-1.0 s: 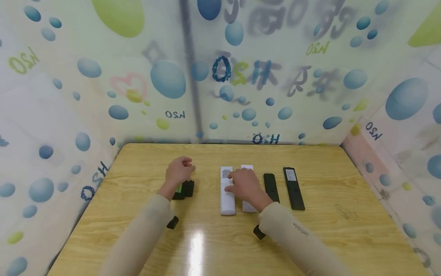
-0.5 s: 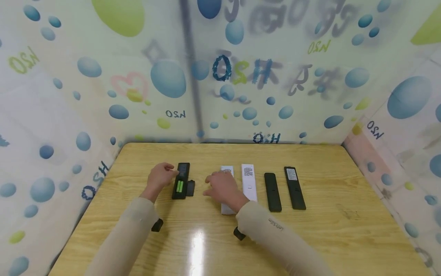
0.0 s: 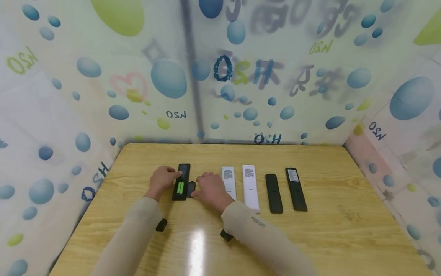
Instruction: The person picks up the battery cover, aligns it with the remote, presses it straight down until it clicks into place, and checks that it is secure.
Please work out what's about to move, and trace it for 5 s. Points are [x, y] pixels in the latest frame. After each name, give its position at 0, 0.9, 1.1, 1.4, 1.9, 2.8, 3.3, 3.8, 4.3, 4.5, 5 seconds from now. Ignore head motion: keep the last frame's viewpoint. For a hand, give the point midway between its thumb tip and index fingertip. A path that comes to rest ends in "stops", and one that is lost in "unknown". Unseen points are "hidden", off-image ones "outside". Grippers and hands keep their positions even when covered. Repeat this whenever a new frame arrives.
black remote control with green batteries: [182, 182] [182, 182] [182, 182] [182, 182] [183, 181] [185, 177] [199, 178] [210, 181] stops
small black battery cover: [191, 189] [192, 189] [193, 190] [193, 191] [194, 193] [197, 189] [212, 181] [219, 183] [213, 188] [211, 190] [210, 191]
left hand: [174, 172] [177, 172] [178, 172] [178, 171] [179, 170] [179, 165] [193, 165] [204, 169] stops
right hand: [190, 188] [189, 189] [190, 188] [190, 187] [193, 189] [196, 188] [211, 179] [219, 181] [212, 185] [211, 186] [208, 188]

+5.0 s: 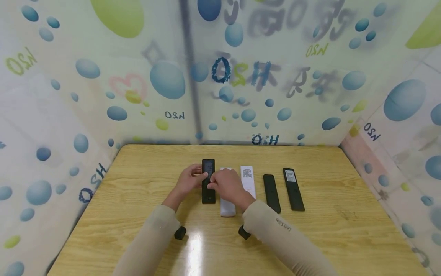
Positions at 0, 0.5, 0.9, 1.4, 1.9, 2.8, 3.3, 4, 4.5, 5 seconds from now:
right hand: [207, 188] [207, 189] [207, 188] [208, 188] [209, 184] [208, 184] [208, 184] [209, 185] [209, 185] [225, 180]

